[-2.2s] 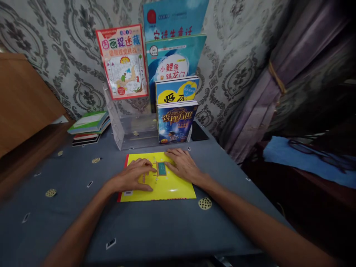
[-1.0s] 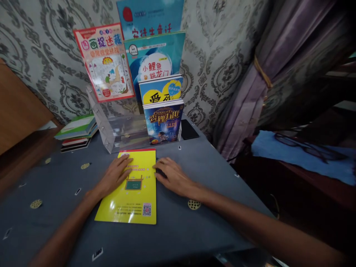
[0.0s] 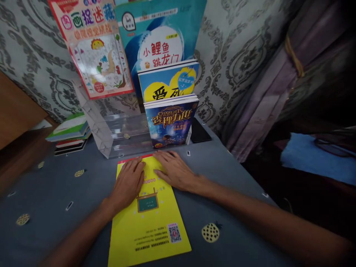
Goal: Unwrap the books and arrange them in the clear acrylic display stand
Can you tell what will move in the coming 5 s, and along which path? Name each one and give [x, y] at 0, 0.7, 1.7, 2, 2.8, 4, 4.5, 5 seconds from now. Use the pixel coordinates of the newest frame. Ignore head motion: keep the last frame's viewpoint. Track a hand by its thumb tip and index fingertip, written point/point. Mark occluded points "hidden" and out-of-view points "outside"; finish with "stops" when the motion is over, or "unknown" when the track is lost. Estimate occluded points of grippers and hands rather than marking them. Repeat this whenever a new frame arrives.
yellow math workbook: [145, 204] [133, 213] [130, 217] [130, 215] [129, 216] [130, 219] [126, 220] [123, 220]
left hand: [143, 171]/[147, 167] [142, 178]/[148, 175] [168, 190]/[163, 190] [167, 189]/[163, 189] [164, 187]/[164, 191] [164, 188]/[163, 191] [138, 173]/[143, 167] [133, 168]/[137, 164]
right hand: [155, 170]/[151, 157] [163, 157]/[156, 154] [167, 161]/[162, 166] [167, 160]/[163, 168] [168, 160]/[163, 166] [166, 167]/[164, 174] [164, 181]/[164, 183] [164, 195]/[165, 197]

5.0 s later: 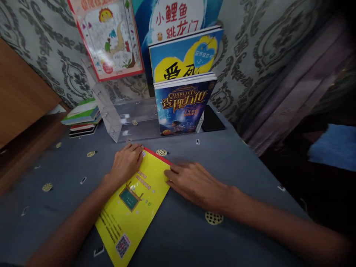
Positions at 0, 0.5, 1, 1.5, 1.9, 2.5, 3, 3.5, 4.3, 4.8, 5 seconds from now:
yellow math workbook: [130, 197] [145, 191] [149, 187] [149, 186] [150, 185] [150, 185] [150, 185] [151, 187] [153, 176] stops
left hand: [141, 152]/[145, 149] [135, 150]/[134, 154] [135, 150]/[133, 153] [134, 150]/[133, 152] [143, 156]/[144, 149] [148, 162]/[149, 151] [148, 162]/[149, 151] [161, 190]/[171, 180] [172, 224]/[178, 190] [173, 217]/[175, 191] [173, 217]/[175, 201]
right hand: [170, 179]/[170, 181] [169, 170]/[167, 164] [170, 160]/[166, 150] [169, 156]/[167, 144] [169, 156]/[167, 144] [171, 166]/[163, 159] [176, 196]/[165, 189] [177, 194]/[167, 192] [179, 185]/[173, 185] [178, 185]/[171, 183] [180, 191]/[172, 189]

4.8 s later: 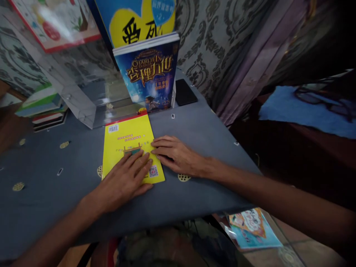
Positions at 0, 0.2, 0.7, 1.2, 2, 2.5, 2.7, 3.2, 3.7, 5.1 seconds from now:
left hand: [152, 184]/[154, 163] [151, 184]/[153, 171] [151, 183]/[154, 174] [149, 181]/[153, 174] [147, 182]/[152, 174] [119, 140]/[123, 132] stops
right hand: [155, 157]/[150, 157] [156, 162]/[150, 162] [157, 164]/[153, 166] [158, 163]/[153, 165] [157, 179]/[149, 165] [157, 182]/[149, 166] [157, 182]/[149, 166] [142, 139]/[139, 127] [135, 152]/[130, 141] [140, 164]/[139, 149]

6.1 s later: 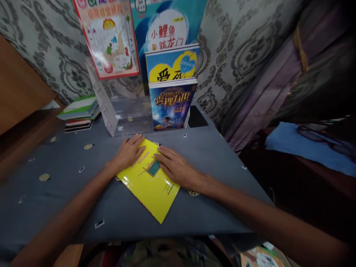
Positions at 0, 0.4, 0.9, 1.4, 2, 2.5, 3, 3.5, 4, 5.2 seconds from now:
yellow math workbook: [151, 174] [151, 174] [150, 172] [150, 172] [150, 154] [154, 150] [150, 165] [150, 166] [151, 165] [145, 139]
left hand: [144, 147]/[145, 138] [142, 146]/[145, 141] [133, 198]/[151, 176] [131, 192]/[153, 181] [142, 162]/[142, 165] [143, 157]/[143, 159] [143, 182]/[146, 177] [144, 183]/[150, 179] [151, 183]/[155, 178] [121, 127]/[128, 133]
right hand: [159, 164]/[152, 158] [163, 165]/[155, 159] [169, 160]/[160, 157] [167, 160]/[159, 157] [171, 146]/[165, 160] unknown

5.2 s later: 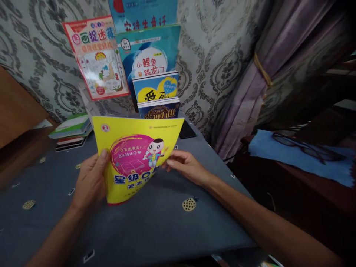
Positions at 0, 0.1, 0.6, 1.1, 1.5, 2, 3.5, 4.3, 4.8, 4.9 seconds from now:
yellow math workbook: [135, 156] [137, 159] [136, 189] [128, 190] [128, 189] [123, 188] [125, 185] [127, 184] [123, 185] [123, 186]
left hand: [111, 148]/[119, 151] [111, 143]/[119, 146] [124, 168]/[121, 161] [156, 178]/[151, 170] [158, 176]/[151, 170] [155, 182]/[150, 177] [160, 174]/[155, 173] [158, 171]/[156, 174] [157, 171]/[156, 173] [154, 169]/[152, 172]
right hand: [167, 163]/[162, 160] [167, 163]/[165, 164] [159, 177]/[160, 179] [169, 152]/[167, 155] [168, 154]/[162, 151] [165, 158]/[160, 160] [169, 160]/[160, 154] [170, 160]/[161, 153] [166, 167]/[159, 167] [165, 169]/[160, 170]

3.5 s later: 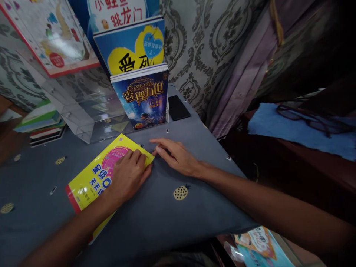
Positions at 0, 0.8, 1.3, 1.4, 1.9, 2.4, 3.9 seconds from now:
yellow math workbook: [110, 180] [109, 180] [106, 181] [107, 183] [116, 186] [122, 177] [121, 180]
left hand: [149, 164]/[144, 163] [147, 160]/[145, 163] [146, 161]/[145, 162] [141, 159]/[140, 162] [110, 163]/[109, 158] [132, 197]/[132, 182] [139, 221]/[146, 212]
right hand: [157, 148]/[147, 142] [157, 149]/[147, 141] [153, 156]/[147, 157] [153, 158]/[148, 159] [144, 167]/[143, 155] [141, 156]/[140, 145] [156, 210]/[142, 209]

